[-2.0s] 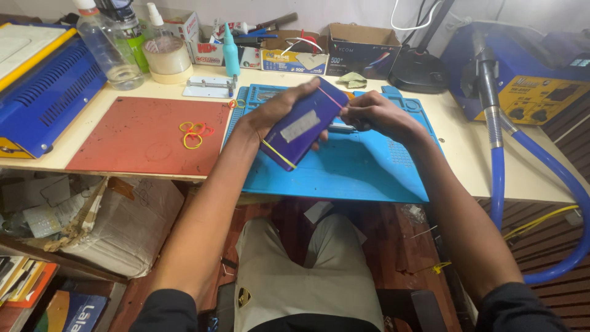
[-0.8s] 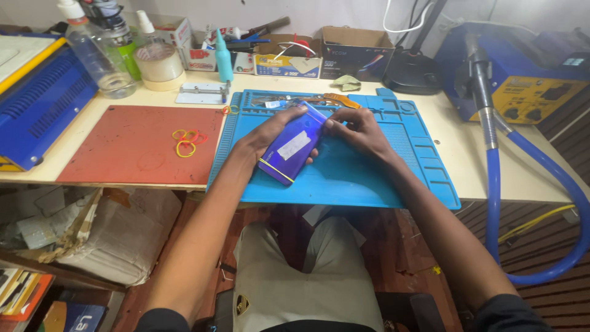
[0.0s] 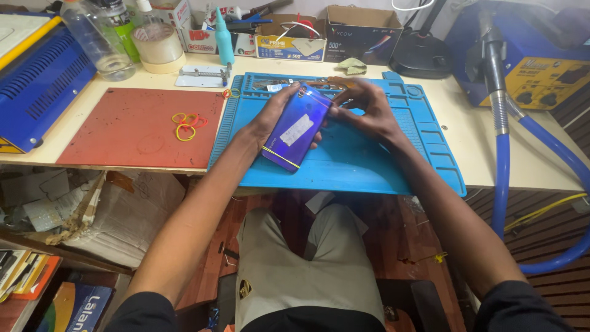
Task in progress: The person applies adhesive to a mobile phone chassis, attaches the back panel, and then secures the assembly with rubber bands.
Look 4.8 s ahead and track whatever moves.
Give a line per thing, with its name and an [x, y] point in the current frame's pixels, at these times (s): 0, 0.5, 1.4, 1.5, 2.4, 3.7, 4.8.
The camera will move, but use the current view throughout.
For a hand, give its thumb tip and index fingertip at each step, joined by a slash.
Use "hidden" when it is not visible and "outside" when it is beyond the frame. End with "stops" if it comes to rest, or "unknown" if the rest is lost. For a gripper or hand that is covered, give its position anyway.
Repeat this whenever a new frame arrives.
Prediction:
purple smartphone: [296, 128] [298, 131] [297, 128] [296, 128] [298, 131] [128, 121] [294, 128]
red rubber band: [319, 98] [320, 100] [316, 97] [315, 96] [317, 97] [110, 83] [319, 96]
red rubber band: [197, 122] [197, 122] [197, 122] [197, 122] [197, 122] [189, 116] [382, 88]
yellow rubber band: [280, 158] [281, 160] [281, 158] [281, 158] [282, 161] [142, 157] [270, 161]
left hand: [296, 82]/[327, 106] [298, 88]/[328, 94] [295, 81]/[324, 91] [295, 82]/[324, 91] [295, 84]/[326, 95] [120, 93]/[146, 101] [315, 121]/[320, 113]
right hand: [333, 111]/[335, 94] [336, 115]/[343, 101] [336, 110]/[336, 93] [336, 107]/[336, 91] [334, 107]/[333, 103] [199, 110]/[193, 108] [395, 74]/[378, 79]

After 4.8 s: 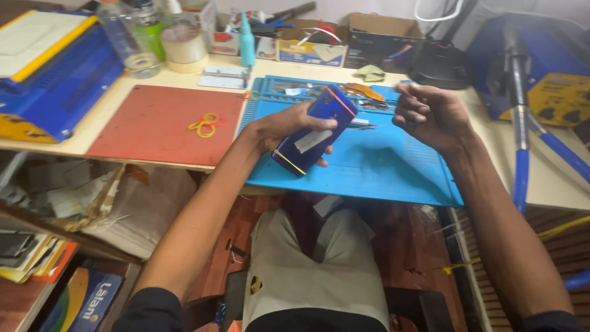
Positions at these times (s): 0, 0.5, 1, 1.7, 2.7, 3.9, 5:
purple smartphone: [314, 132] [326, 136] [329, 124] [318, 120] [320, 116] [353, 111] [321, 119]
red rubber band: [341, 101] [359, 111] [358, 94] [350, 87] [344, 83] hidden [337, 83]
red rubber band: [404, 97] [368, 103] [356, 125] [345, 112] [348, 106] hidden [330, 99]
yellow rubber band: [289, 161] [299, 161] [304, 153] [287, 152] [301, 147] hidden [306, 154]
left hand: [336, 126]/[340, 118] [350, 128]/[351, 111] [350, 115]/[351, 107] [336, 92]/[347, 118] [342, 90]/[347, 107] [350, 120]/[342, 108] [310, 87]/[346, 100]
right hand: [417, 84]/[399, 88] [379, 111]/[353, 100] [360, 130]/[355, 141] [371, 128]/[370, 138] [414, 100]/[376, 130] [357, 109]/[355, 101] [353, 111]/[354, 100]

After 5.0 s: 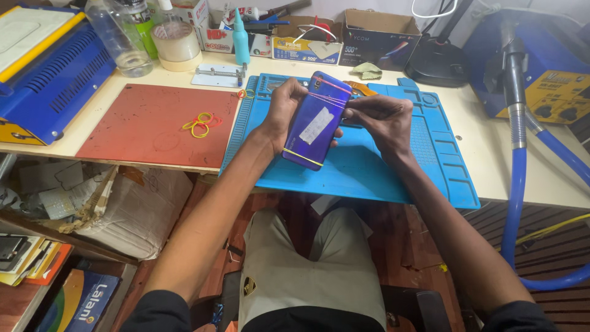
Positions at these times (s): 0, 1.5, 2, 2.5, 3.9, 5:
purple smartphone: [317, 121] [319, 132] [312, 138] [312, 138] [332, 119] [338, 122]
red rubber band: [333, 84] [332, 92] [327, 99] [329, 100] [316, 85] [327, 86]
red rubber band: [326, 100] [326, 109] [321, 113] [327, 116] [314, 106] [331, 100]
yellow rubber band: [302, 157] [307, 167] [298, 172] [295, 173] [352, 149] [350, 160]
left hand: [305, 88]/[342, 101] [344, 121]/[346, 109] [336, 119]/[337, 111] [337, 124]/[339, 108] [325, 93]/[327, 81] [321, 95]/[336, 63]
right hand: [350, 112]/[351, 101] [351, 119]/[353, 102] [347, 120]/[346, 118] [347, 122]/[348, 118] [340, 124]/[344, 101] [338, 100]/[336, 89]

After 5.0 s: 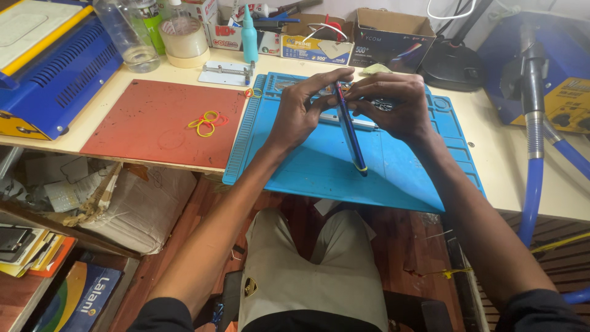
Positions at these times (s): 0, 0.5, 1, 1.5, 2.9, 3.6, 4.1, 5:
purple smartphone: [350, 129] [351, 126] [351, 130] [350, 134] [349, 144] [351, 147] [347, 148] [341, 140]
red rubber band: [340, 91] [343, 86] [351, 89] [350, 94] [336, 104] hidden hidden [318, 105]
red rubber band: [344, 106] [346, 101] [351, 102] [350, 106] [339, 116] [334, 120] [331, 123] [319, 131]
left hand: [333, 100]/[351, 68] [330, 102]/[356, 65] [347, 101]/[348, 87] [344, 104]/[342, 97] [335, 121]/[332, 116] [335, 118]/[325, 115] [331, 113]/[318, 109] [340, 120]/[335, 110]
right hand: [351, 106]/[350, 95] [354, 101]/[354, 92] [361, 103]/[360, 98] [352, 103]/[353, 102] [347, 113]/[351, 93] [347, 118]/[353, 97] [342, 131]/[346, 100] [341, 125]/[342, 92]

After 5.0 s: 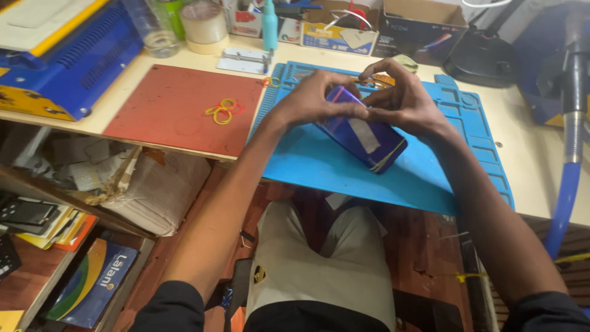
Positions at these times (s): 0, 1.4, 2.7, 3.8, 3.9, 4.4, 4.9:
purple smartphone: [360, 131] [178, 105] [210, 104] [334, 124] [344, 128] [347, 119] [341, 146]
red rubber band: [338, 93] [189, 145] [210, 145] [301, 155] [311, 156] [307, 154] [311, 158]
red rubber band: [337, 120] [184, 128] [211, 128] [315, 146] [326, 146] [324, 140] [327, 152]
red rubber band: [237, 109] [225, 105] [255, 93] [419, 92] [399, 91] [386, 111] [371, 136]
yellow rubber band: [389, 155] [163, 62] [208, 61] [368, 96] [381, 104] [387, 86] [375, 70]
left hand: [361, 109]/[355, 99] [172, 72]/[203, 93] [218, 85]/[223, 87] [354, 127]/[357, 108] [369, 131]/[368, 116] [370, 96]/[375, 115] [373, 144]/[371, 147]
right hand: [362, 115]/[365, 80] [243, 102]/[237, 96] [261, 88]/[255, 80] [440, 72]/[421, 74] [419, 82]/[387, 83] [384, 111]/[386, 123] [397, 137]/[374, 129]

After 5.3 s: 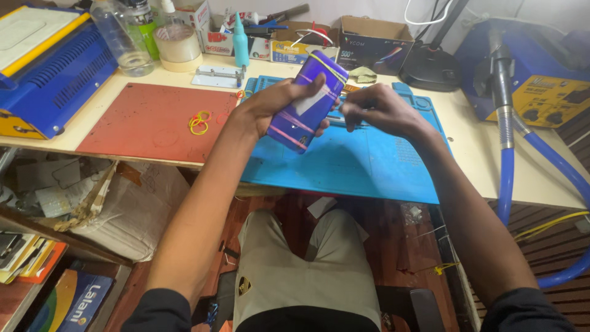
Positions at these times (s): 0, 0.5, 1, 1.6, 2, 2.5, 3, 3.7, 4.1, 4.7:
purple smartphone: [309, 102] [303, 94] [333, 105] [342, 96] [317, 107] [318, 111] [319, 113] [319, 126] [318, 129] [336, 99]
red rubber band: [287, 137] [291, 135] [308, 145] [306, 143] [305, 142] [307, 146] [311, 147] [307, 161] [307, 165] hidden
red rubber band: [296, 123] [296, 117] [318, 134] [313, 130] [310, 127] [312, 131] [315, 133] [312, 146] [312, 150] hidden
red rubber band: [324, 94] [323, 85] [356, 103] [341, 97] [331, 92] [323, 95] [322, 101] [323, 115] [322, 120] hidden
yellow rubber band: [328, 67] [315, 54] [350, 75] [352, 86] [327, 72] [329, 77] [327, 79] [333, 92] [331, 95] [367, 87]
left hand: [320, 77]/[329, 96] [317, 74]/[324, 87] [347, 99]/[347, 92] [343, 109]/[332, 83] [323, 87]/[336, 93] [303, 84]/[341, 94] [303, 89]/[341, 97] [314, 82]/[345, 84] [312, 83]/[343, 96] [289, 51]/[323, 75]
right hand: [341, 110]/[346, 120] [391, 73]/[373, 119] [426, 48]/[382, 84] [359, 96]/[334, 92] [353, 95]/[351, 91] [347, 109]/[347, 103] [345, 113]/[346, 107] [351, 103]/[351, 88] [352, 105]/[353, 96] [356, 99]/[367, 90]

